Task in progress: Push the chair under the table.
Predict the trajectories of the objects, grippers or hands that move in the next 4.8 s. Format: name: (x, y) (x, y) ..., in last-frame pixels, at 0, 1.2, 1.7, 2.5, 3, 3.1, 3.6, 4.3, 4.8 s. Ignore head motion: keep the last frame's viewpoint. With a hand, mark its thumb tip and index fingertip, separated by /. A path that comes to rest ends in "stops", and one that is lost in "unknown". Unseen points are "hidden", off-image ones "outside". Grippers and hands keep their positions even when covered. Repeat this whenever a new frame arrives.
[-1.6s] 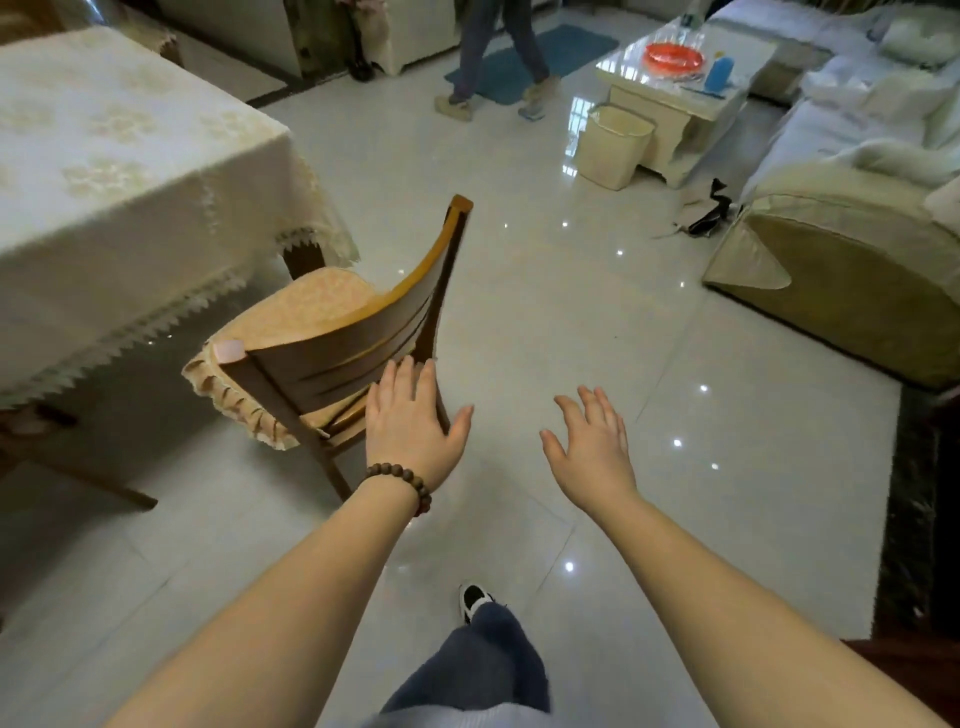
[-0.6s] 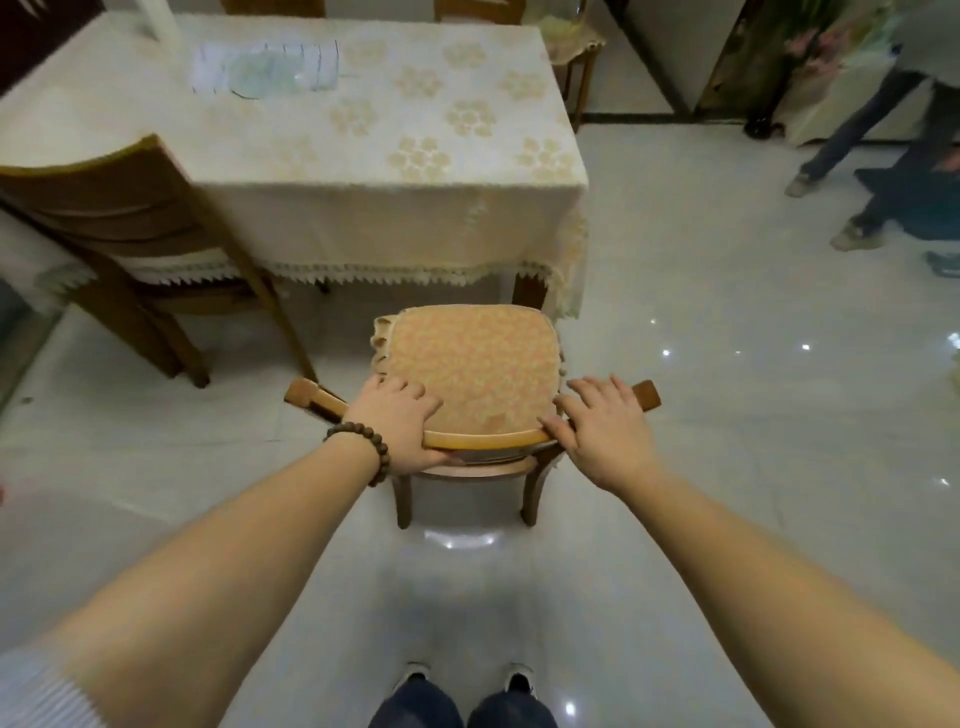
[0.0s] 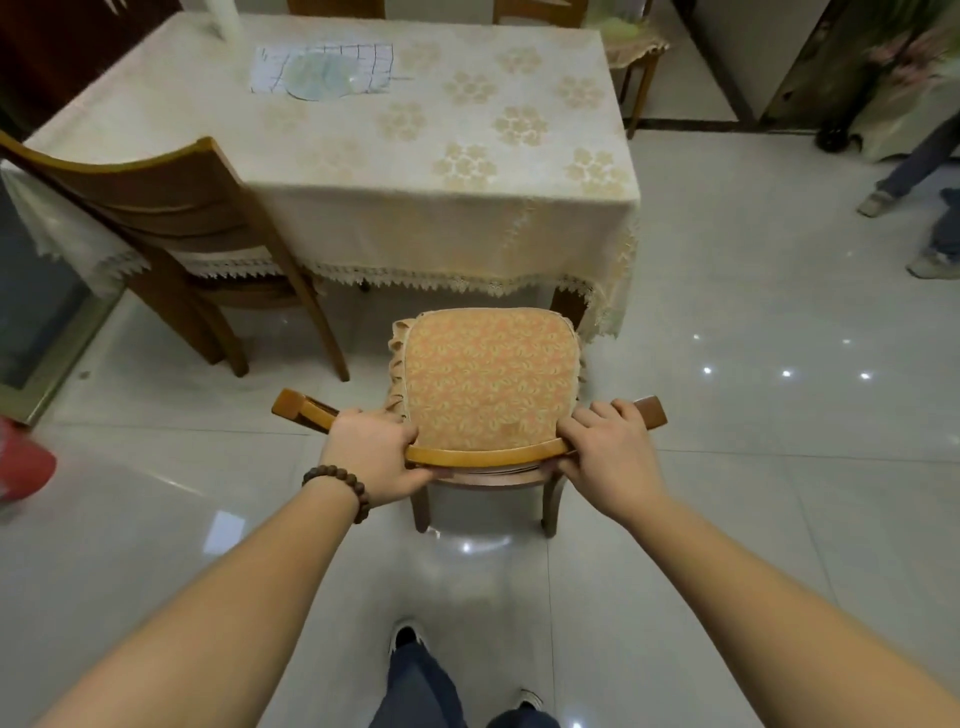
wooden chair with cushion: (483, 428) (454, 306) (501, 283) (457, 289) (466, 276) stops
left hand: (449, 464)/(411, 443) (415, 253)/(384, 245) (479, 179)/(457, 168) (406, 158)/(393, 148) (435, 174)/(414, 150) (450, 192)/(429, 168) (554, 276)/(539, 244) (797, 207)/(772, 182) (786, 141)/(761, 121)
right hand: (563, 469)/(570, 444) (494, 269)/(504, 251) (527, 173)/(542, 171) (483, 162)/(490, 155) (501, 164)/(514, 143) (512, 190)/(529, 166) (613, 302)/(638, 279) (855, 253)/(874, 237) (841, 166)/(850, 151)

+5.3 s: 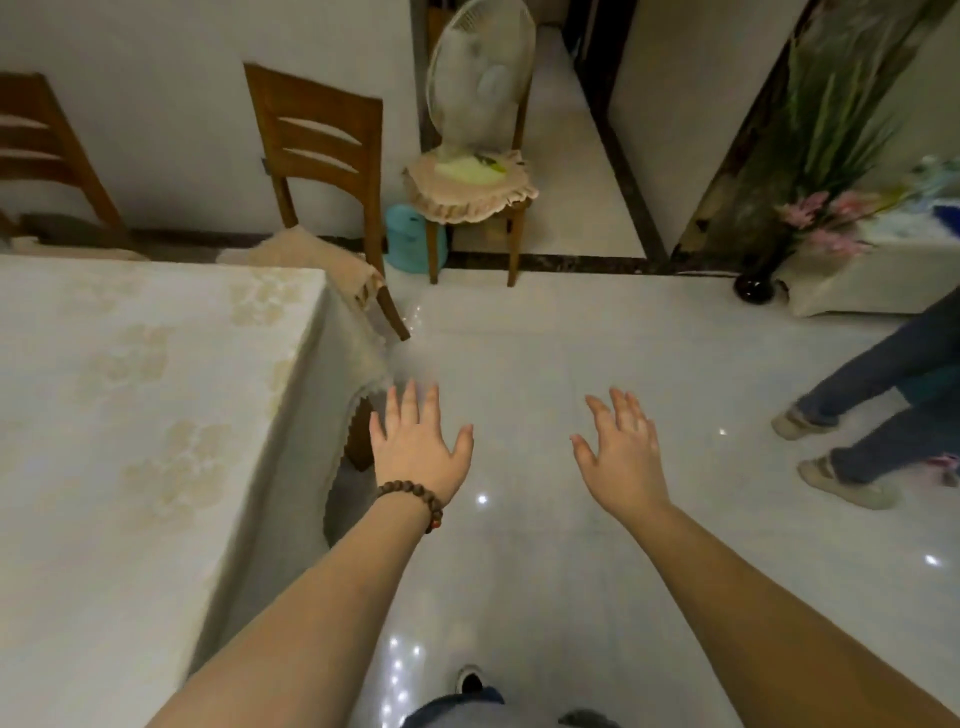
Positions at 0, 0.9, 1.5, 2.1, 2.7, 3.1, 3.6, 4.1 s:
wooden chair with cushion: (319, 195) (319, 195) (319, 195) (317, 182) (308, 206) (316, 231) (281, 260) (241, 281)
left hand: (464, 421)/(427, 379) (486, 148)/(452, 137) (385, 72)/(354, 76) (350, 69)/(318, 72) (348, 105)/(333, 105) (350, 128)/(338, 128) (317, 151)/(302, 151) (250, 154)/(239, 159)
right hand: (577, 433)/(593, 394) (542, 150)/(538, 132) (427, 84)/(415, 69) (335, 73)/(308, 53) (312, 94)/(307, 99) (320, 111)/(318, 112) (268, 127)/(267, 129) (191, 146)/(189, 149)

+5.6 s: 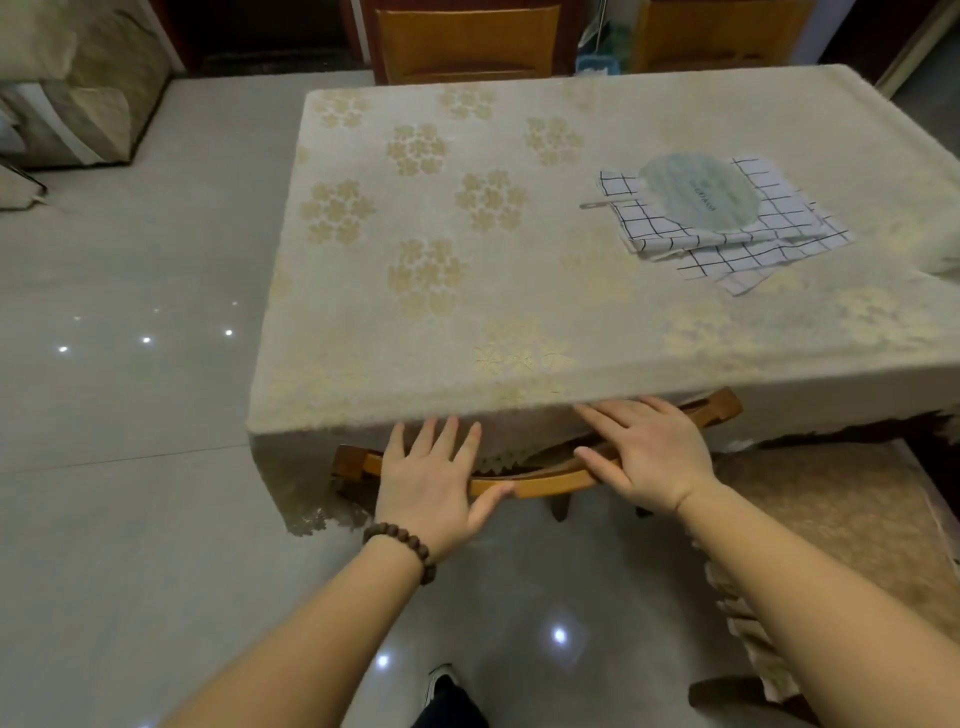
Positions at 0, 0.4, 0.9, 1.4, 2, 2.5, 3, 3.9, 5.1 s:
wooden chair with cushion: (533, 477) (501, 477) (514, 463) (494, 464) stops
wooden chair with cushion: (855, 540) (855, 540) (855, 540) (855, 540) (855, 540) (855, 540) (869, 623) (816, 597) (738, 484)
left hand: (508, 478)/(470, 435) (464, 452)/(430, 420) (527, 469)/(504, 401) outside/(912, 634) outside outside outside outside outside/(938, 513)
right hand: (575, 439)/(582, 412) (547, 439)/(552, 401) (602, 474)/(617, 409) outside outside outside outside outside outside

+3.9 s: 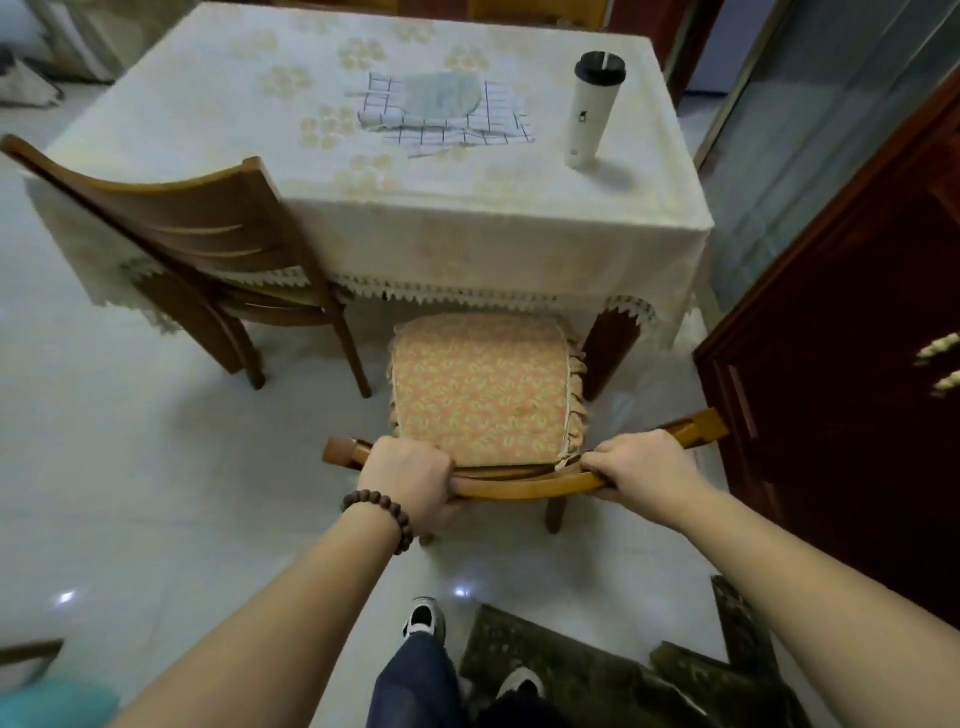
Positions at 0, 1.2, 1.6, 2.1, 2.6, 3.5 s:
wooden chair with cushion: (498, 443) (481, 351) (508, 335) (549, 323) (549, 319) (508, 308)
left hand: (477, 491)/(436, 479) (414, 273)/(399, 259) (470, 257)/(441, 247) (527, 241)/(505, 227) (500, 189)/(430, 170) (462, 180)/(412, 144)
right hand: (599, 488)/(599, 479) (504, 317)/(505, 291) (540, 265)/(544, 247) (589, 248)/(584, 226) (618, 185)/(640, 173) (583, 184)/(605, 163)

